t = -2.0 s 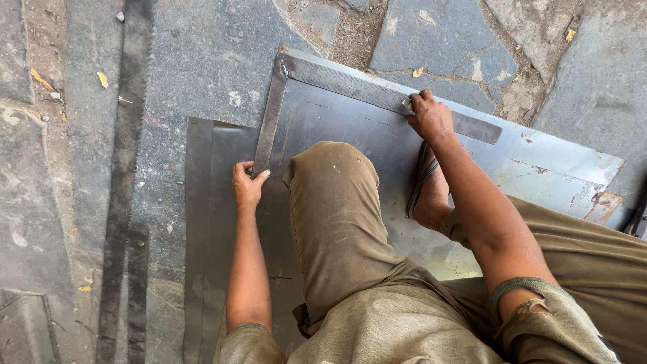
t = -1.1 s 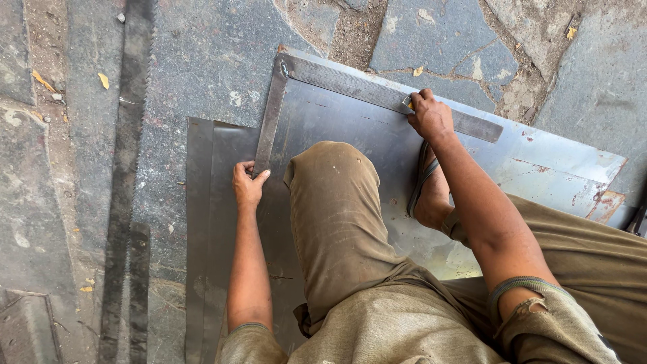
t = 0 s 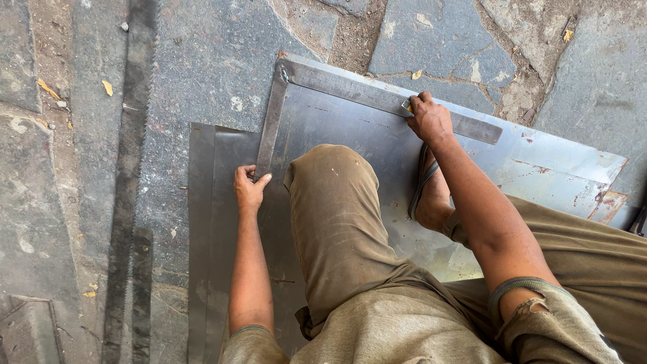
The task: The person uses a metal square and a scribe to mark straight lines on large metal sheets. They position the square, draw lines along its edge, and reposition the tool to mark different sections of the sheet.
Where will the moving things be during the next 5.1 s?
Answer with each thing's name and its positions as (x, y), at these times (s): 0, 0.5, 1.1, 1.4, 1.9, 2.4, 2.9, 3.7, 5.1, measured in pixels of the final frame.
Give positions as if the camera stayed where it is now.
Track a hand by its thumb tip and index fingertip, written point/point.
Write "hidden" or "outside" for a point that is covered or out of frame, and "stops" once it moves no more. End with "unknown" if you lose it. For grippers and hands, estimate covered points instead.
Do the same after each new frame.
L-shaped metal square: (364, 94) (364, 93) (351, 96) (356, 96) (361, 95) (365, 98) (361, 99) (350, 98) (347, 102)
small yellow and black scribe: (407, 105) (408, 107) (396, 112) (397, 111) (403, 108) (400, 110) (404, 111) (295, 51) (385, 87)
left hand: (269, 176)/(253, 168) (269, 176)/(253, 168) (267, 177)/(250, 169) (266, 177)/(250, 168) (268, 176)/(252, 167) (260, 174)/(252, 167) (304, 100)/(287, 82) (309, 97)/(293, 78) (305, 104)/(292, 83)
right hand: (412, 120)/(414, 101) (411, 120)/(415, 107) (409, 113)/(411, 108) (410, 112)/(410, 101) (415, 112)/(413, 101) (413, 113)/(412, 106) (411, 116)/(411, 102) (304, 60)/(296, 46) (407, 95)/(383, 81)

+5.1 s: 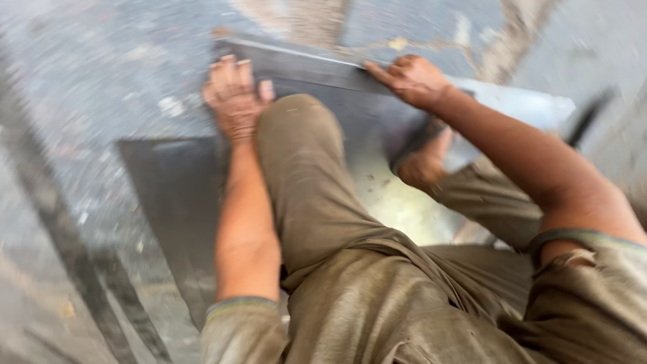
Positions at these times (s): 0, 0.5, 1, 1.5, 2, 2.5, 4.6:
L-shaped metal square: (313, 71) (324, 73) (330, 72) (325, 68) outside outside outside
small yellow and black scribe: (366, 67) (445, 78) (484, 84) (400, 91) outside (538, 100) (553, 317)
long toothed saw blade: (136, 308) (136, 308) (136, 308) (136, 308) (136, 308) (136, 308) (321, 156)
left hand: (264, 84)/(242, 61) (256, 82)/(235, 62) (255, 77)/(234, 61) (236, 131)/(217, 131) (134, 95)/(113, 98) (134, 221)/(99, 232) (540, 157)/(554, 142)
right hand: (392, 78)/(364, 60) (465, 90)/(449, 74) (484, 94)/(482, 86) (398, 106)/(413, 83) outside (485, 143)/(504, 132) (538, 317)/(556, 306)

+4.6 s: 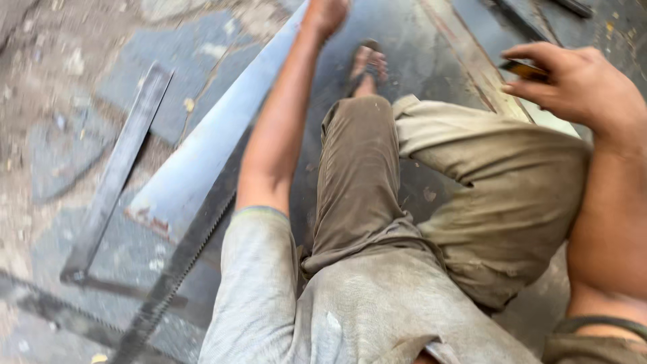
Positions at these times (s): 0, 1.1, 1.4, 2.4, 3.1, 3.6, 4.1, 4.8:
small yellow and black scribe: (524, 70) outside outside outside outside outside outside outside
long toothed saw blade: (217, 207) (276, 102) (276, 102) (285, 79) (256, 79) (286, 73) (284, 76) (280, 75)
left hand: (357, 5)/outside (282, 104)/(258, 85) (287, 93)/(259, 74) (226, 156)/(205, 183) (203, 149)/(171, 156) (208, 183)/(193, 197) (203, 178)/(193, 193) (200, 169)/(181, 188)
right hand: (508, 90)/(514, 58) outside outside outside outside outside outside outside

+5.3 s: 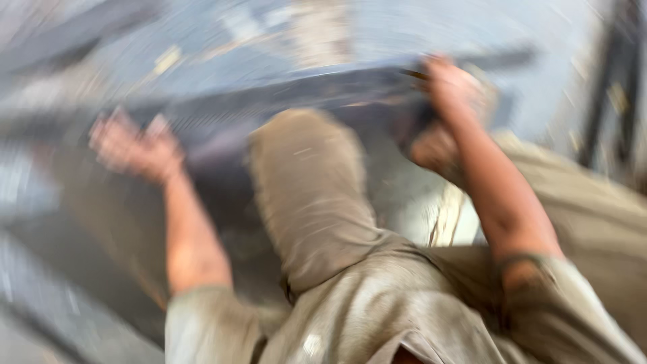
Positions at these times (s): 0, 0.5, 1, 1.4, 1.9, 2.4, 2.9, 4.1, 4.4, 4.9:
small yellow and black scribe: (414, 74) (358, 72) (290, 70) (226, 69) (82, 90) (129, 88) (234, 73) (469, 54) (460, 48) (443, 37)
long toothed saw blade: (293, 96) (254, 93) (232, 96) (213, 101) (203, 104) (213, 105) (236, 99) (289, 100) (293, 97) (377, 47)
left hand: (162, 113)/(118, 110) (166, 108)/(122, 105) (165, 112)/(131, 101) (167, 112)/(132, 102) (171, 110)/(125, 104) (174, 111)/(133, 103) (167, 111)/(129, 103) (157, 128)/(152, 135) (159, 123)/(140, 126) (225, 95)/(190, 74)
right hand: (437, 68)/(438, 75) (331, 94)/(319, 73) (314, 95)/(298, 73) (232, 81)/(232, 75) (84, 92)/(84, 84) (155, 88)/(152, 83) (258, 70)/(262, 67) (482, 57)/(486, 55) (515, 61)/(520, 59) (444, 47)/(451, 31)

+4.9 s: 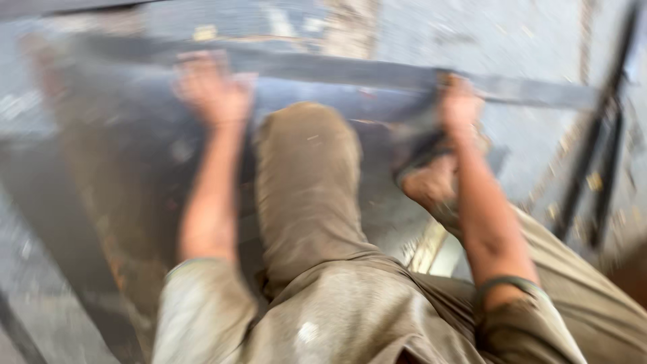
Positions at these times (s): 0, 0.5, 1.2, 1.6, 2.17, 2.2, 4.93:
L-shaped metal square: (76, 5) (76, 5) (76, 5) outside outside outside outside
small yellow and black scribe: (444, 79) (366, 47) (229, 175) (69, 13) outside outside (50, 85)
long toothed saw blade: (384, 77) (317, 86) (112, 58) stops
left hand: (235, 81)/(208, 51) (156, 89)/(127, 79) (93, 110)/(63, 105) (47, 56)/(13, 53) (52, 54)/(9, 47) (52, 54)/(9, 47) (30, 65)/outside
right hand: (443, 88)/(452, 76) (363, 61)/(374, 42) (226, 145)/(218, 114) (82, 13)/outside outside outside (57, 93)/(56, 81)

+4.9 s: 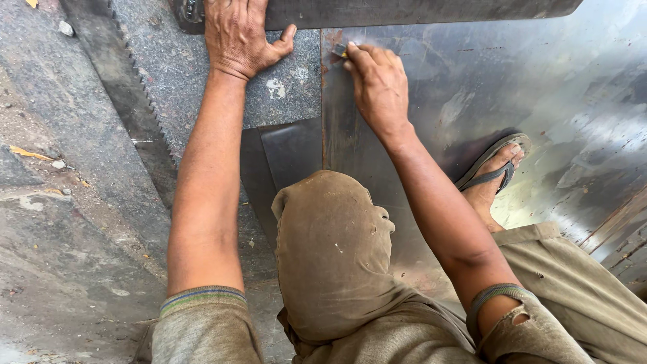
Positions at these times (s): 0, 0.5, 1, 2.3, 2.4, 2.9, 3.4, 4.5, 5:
L-shaped metal square: (359, 11) hidden hidden (365, 12) (365, 13) (495, 18) (499, 21) (493, 23) (485, 13)
small yellow and black scribe: (342, 52) (336, 39) (337, 47) (400, 18) (408, 14) (539, 8) (553, 5) (551, 17) hidden
right hand: (350, 62)/(351, 45) (341, 48)/(343, 37) (344, 68)/(344, 65) (364, 118)/(360, 116) (399, 59)/(415, 29) (518, 36)/(552, 5) (535, 41)/(558, 9) (539, 38)/(567, 21) (608, 184)/(627, 179)

